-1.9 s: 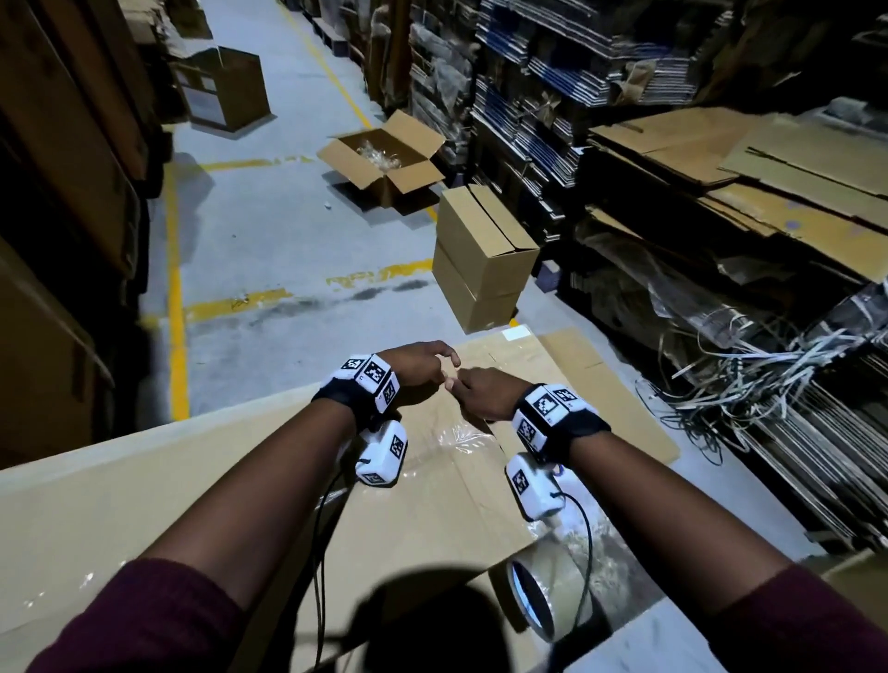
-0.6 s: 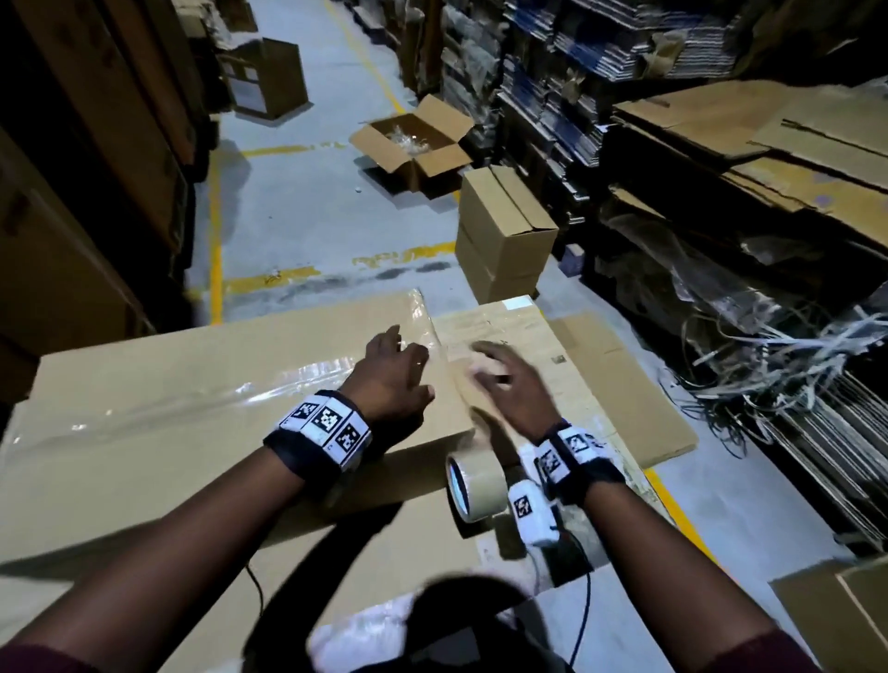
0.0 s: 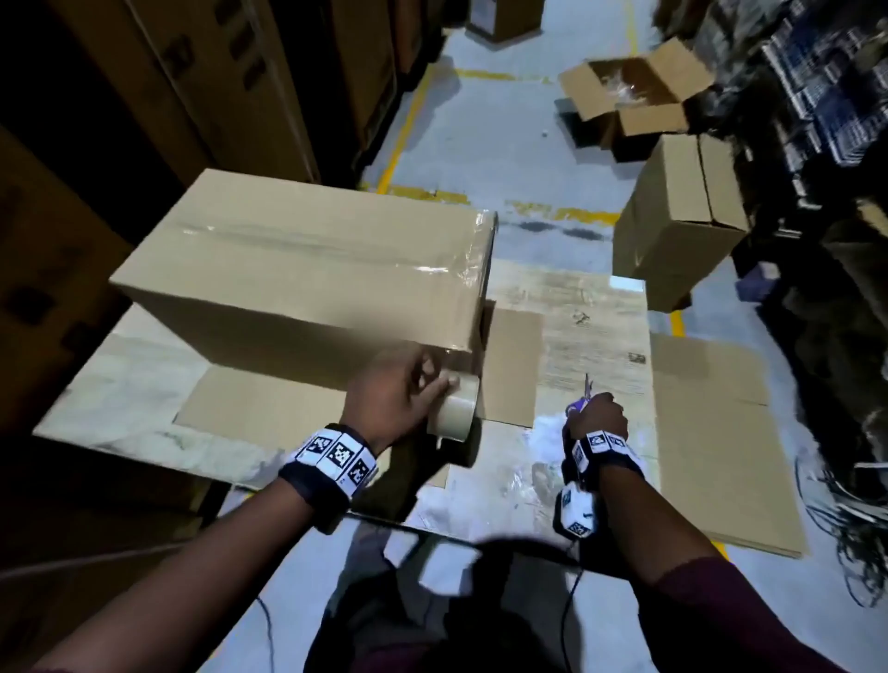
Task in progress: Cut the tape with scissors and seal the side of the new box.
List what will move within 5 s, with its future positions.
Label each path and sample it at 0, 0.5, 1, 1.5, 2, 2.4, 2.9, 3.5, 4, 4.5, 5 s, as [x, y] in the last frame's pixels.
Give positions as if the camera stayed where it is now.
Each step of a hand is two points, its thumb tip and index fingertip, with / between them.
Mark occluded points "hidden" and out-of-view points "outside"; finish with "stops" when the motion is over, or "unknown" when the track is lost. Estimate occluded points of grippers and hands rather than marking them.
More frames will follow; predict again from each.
roll of clear packing tape: [454, 405] [457, 419] [437, 445] [436, 444] [429, 450] [436, 462] [552, 468] [558, 481] [563, 462] [562, 462] hidden
purple-handled scissors: [583, 400] [508, 306] [511, 396] [500, 389] [495, 398] [506, 427] hidden hidden hidden [589, 444] [610, 443]
left hand: [455, 379]/[427, 377] [465, 381]/[442, 371] [465, 395]/[461, 402] [462, 390]/[460, 402] [460, 406]/[458, 414] [459, 417]/[461, 429] [555, 451]/[564, 445] [589, 440]/[559, 438] [567, 434]/[564, 436] [560, 452]/[552, 426] [453, 321]/[457, 315]
right hand: [576, 412]/[593, 414] [503, 318]/[511, 312] [522, 411]/[498, 403] [513, 402]/[488, 395] [503, 409]/[484, 404] [513, 437]/[515, 437] [586, 433]/[582, 432] [583, 429]/[583, 433] [557, 428]/[561, 428] [582, 434]/[595, 421] [473, 341]/[473, 337]

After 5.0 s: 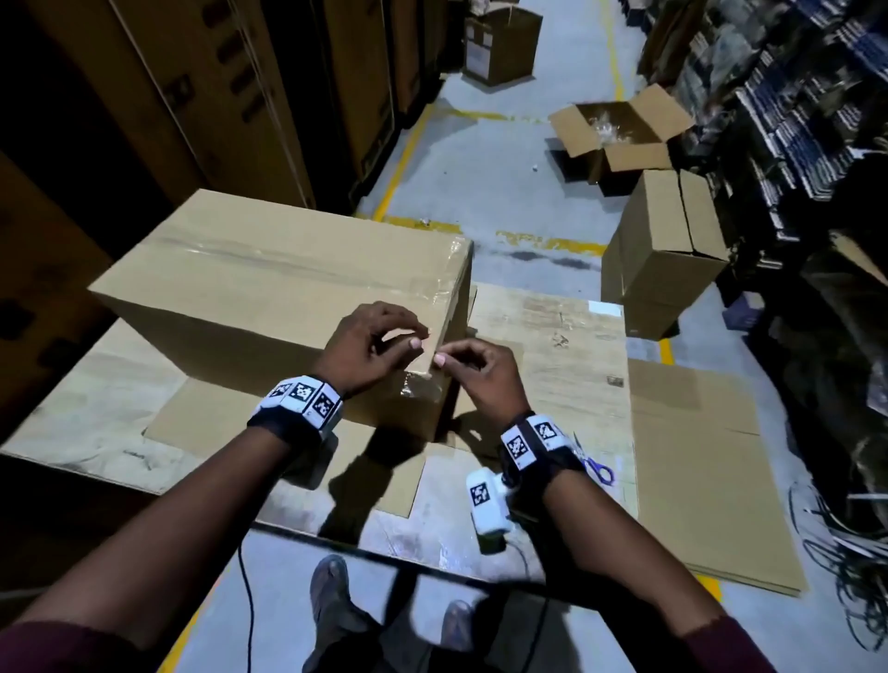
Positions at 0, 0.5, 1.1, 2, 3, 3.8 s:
long brown cardboard box: [284, 305] [284, 305] [284, 305] [322, 275] [323, 310] [286, 297]
left hand: [418, 340]/[423, 334] [425, 365]/[429, 333] [446, 393]/[427, 317] [177, 324]/[225, 308] [197, 241]/[215, 219] [373, 295]/[368, 267]
right hand: [440, 360]/[440, 356] [426, 384]/[434, 376] [477, 293]/[470, 276] [346, 312]/[370, 312] [270, 282]/[299, 256] [389, 302]/[431, 272]

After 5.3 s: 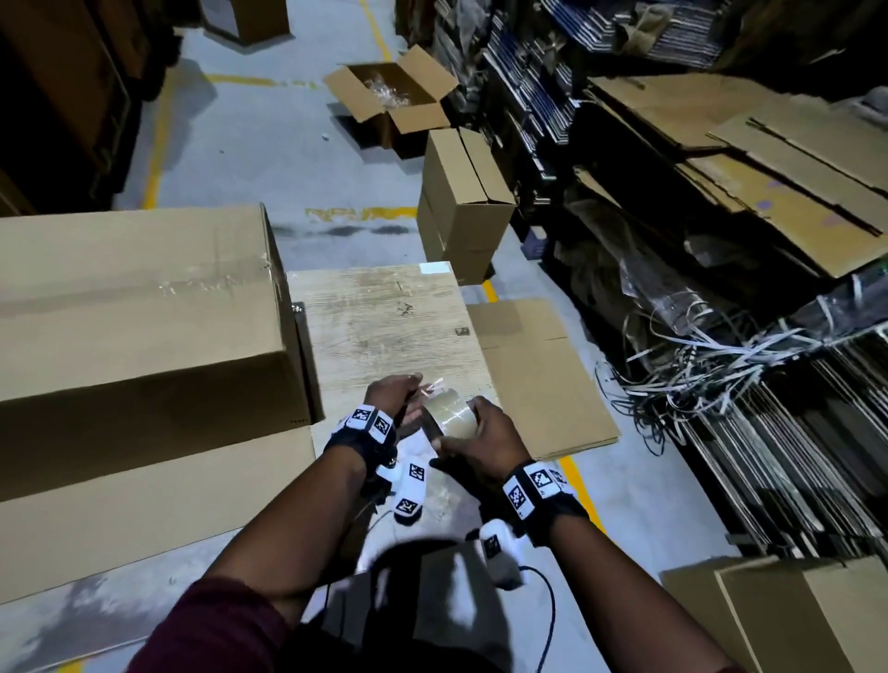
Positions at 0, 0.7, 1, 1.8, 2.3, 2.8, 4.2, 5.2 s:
roll of clear packing tape: [451, 416] [326, 306] [279, 268] [286, 267] [272, 258] [280, 321] [296, 419] [293, 419]
left hand: [423, 378]/[425, 384] [294, 191]/[283, 195] [246, 189]/[242, 190] [245, 204]/[257, 180] [256, 200]/[254, 204] [272, 202]/[266, 215] [263, 241]/[257, 215] [253, 224]/[267, 217]
right hand: [432, 448]/[455, 426] [318, 264]/[325, 294] [254, 213]/[284, 263] [272, 216]/[275, 241] [261, 216]/[271, 252] [261, 270]/[273, 307] [256, 363]/[302, 391] [257, 220]/[274, 250]

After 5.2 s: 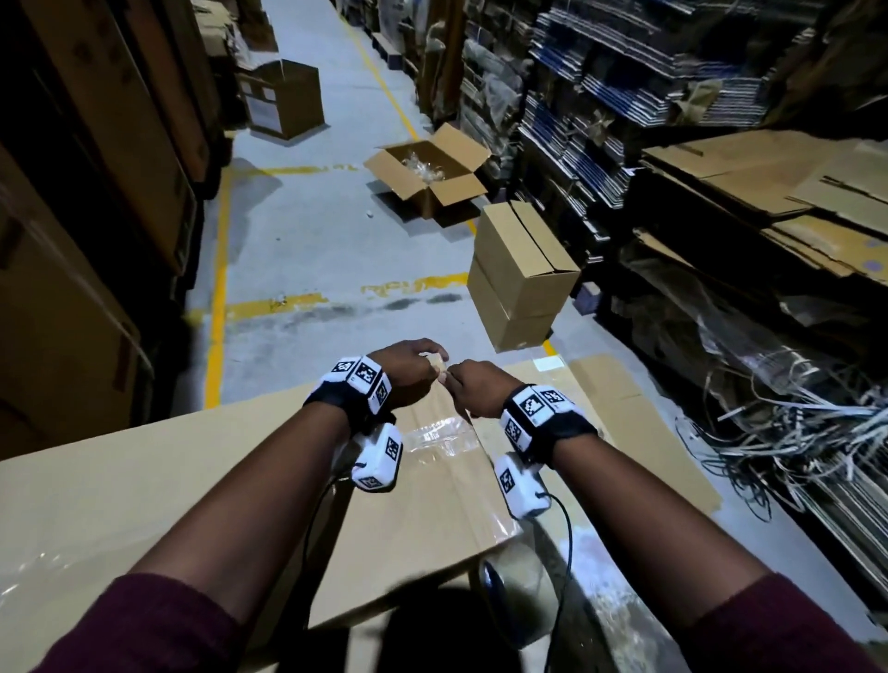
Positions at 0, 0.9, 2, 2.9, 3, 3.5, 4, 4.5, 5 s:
roll of clear packing tape: [516, 594] [516, 594] [534, 631] [550, 661] [552, 665] outside outside outside [616, 624]
purple-handled scissors: hidden [613, 518] [619, 566] [568, 559] [577, 562] [583, 565] [576, 560] [570, 585] [612, 528]
left hand: [433, 373]/[446, 364] [507, 465]/[510, 427] [539, 594]/[530, 570] [547, 581]/[554, 593] [551, 582]/[556, 597] [554, 589]/[561, 606] [551, 590]/[552, 605] [555, 612]/[564, 632] [616, 592]/[613, 580]
right hand: [442, 371]/[462, 401] [624, 551]/[626, 529] [613, 556]/[582, 554] [574, 541]/[548, 548] [575, 551]/[554, 555] [581, 568]/[549, 558] [585, 556]/[555, 553] [575, 591]/[556, 578] [611, 531]/[612, 532]

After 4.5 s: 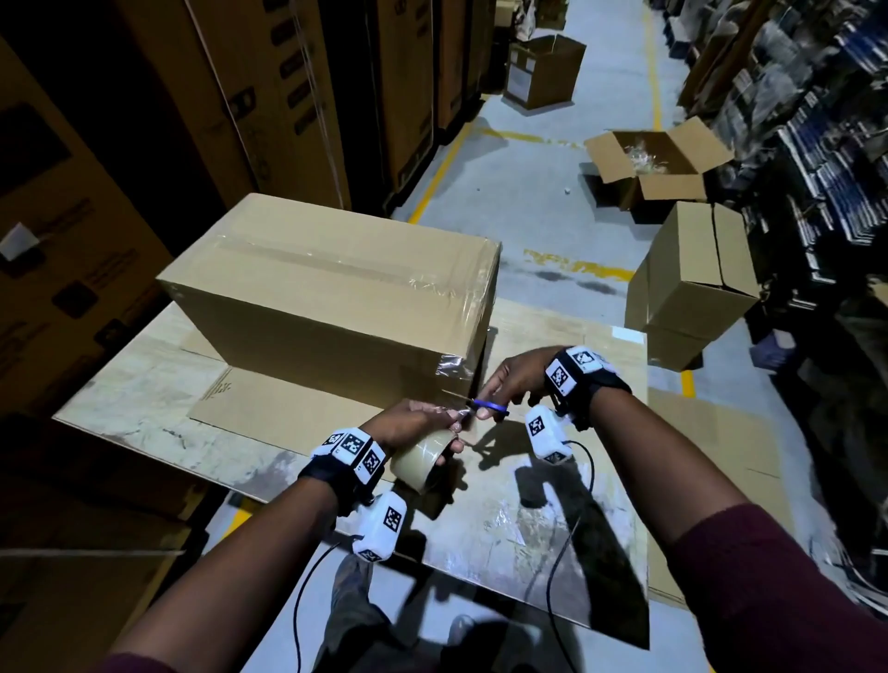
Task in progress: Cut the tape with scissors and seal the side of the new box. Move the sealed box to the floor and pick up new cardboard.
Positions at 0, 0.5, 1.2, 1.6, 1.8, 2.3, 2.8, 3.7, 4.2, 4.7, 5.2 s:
long brown cardboard box: [336, 303] [336, 303] [336, 303] [336, 303] [336, 303] [336, 303] [336, 303] [336, 303] [323, 307] [351, 260] [351, 224]
roll of clear packing tape: [425, 459] [509, 481] [522, 501] [529, 490] [531, 491] [536, 468] stops
purple-handled scissors: [477, 402] [580, 459] hidden hidden hidden hidden [574, 464] stops
left hand: [459, 416]/[457, 431] [529, 465]/[534, 459] [552, 467]/[529, 469] [540, 473]/[535, 458] [540, 473]/[532, 453] [487, 325]/[486, 336] [458, 328]/[466, 319] [452, 373]/[462, 320] [444, 301]/[457, 271] [393, 356]/[427, 281] [357, 230]/[364, 224]
right hand: [483, 417]/[482, 415] [580, 466]/[582, 471] [541, 450]/[542, 454] [533, 456]/[554, 448] [539, 450]/[563, 442] [489, 337]/[488, 330] [462, 369]/[466, 366] [449, 267]/[467, 233] [469, 239]/[471, 255] [464, 258]/[509, 241] [479, 249]/[483, 249]

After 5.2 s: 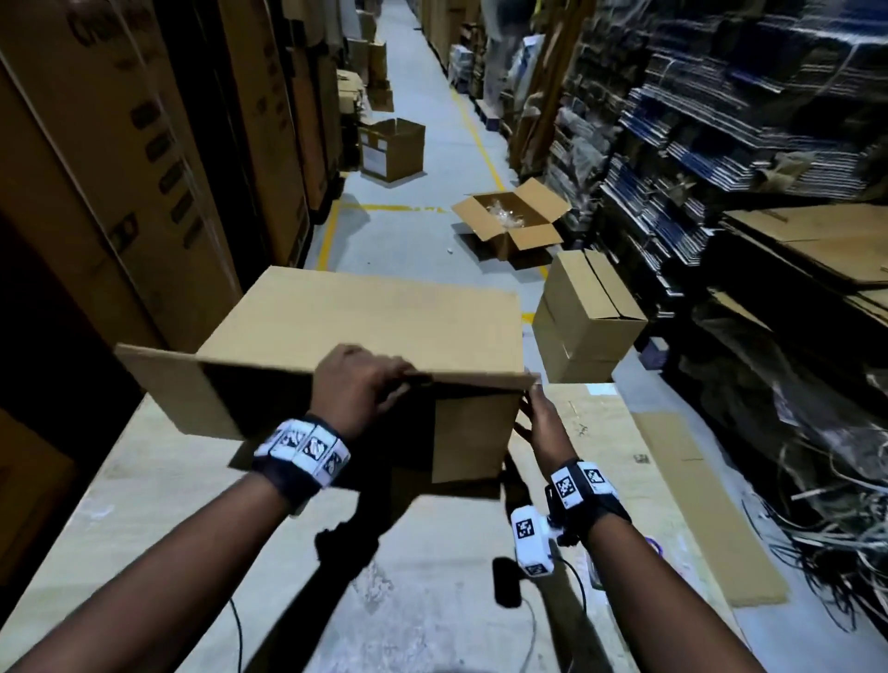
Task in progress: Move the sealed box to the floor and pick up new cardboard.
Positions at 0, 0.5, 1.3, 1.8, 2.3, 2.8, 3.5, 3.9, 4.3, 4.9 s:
long brown cardboard box: [361, 368] [353, 423] [362, 431] [384, 422] [375, 416] [369, 432] [371, 458] [376, 449] [400, 402] [452, 376]
left hand: [408, 387]/[408, 375] [490, 271]/[461, 260] [224, 434]/[142, 415] [280, 478]/[269, 449] [321, 463]/[309, 452] [414, 470]/[400, 431] [497, 452]/[475, 431] [574, 478]/[515, 432] [452, 504]/[441, 463] [496, 448]/[478, 402]
right hand: [532, 372]/[515, 364] [477, 450]/[556, 379] [435, 404]/[460, 384] [364, 586]/[357, 454] [405, 464]/[401, 444] [428, 471]/[430, 439] [538, 339]/[525, 358] [518, 391]/[499, 376] [514, 486]/[502, 416] [535, 440]/[536, 374]

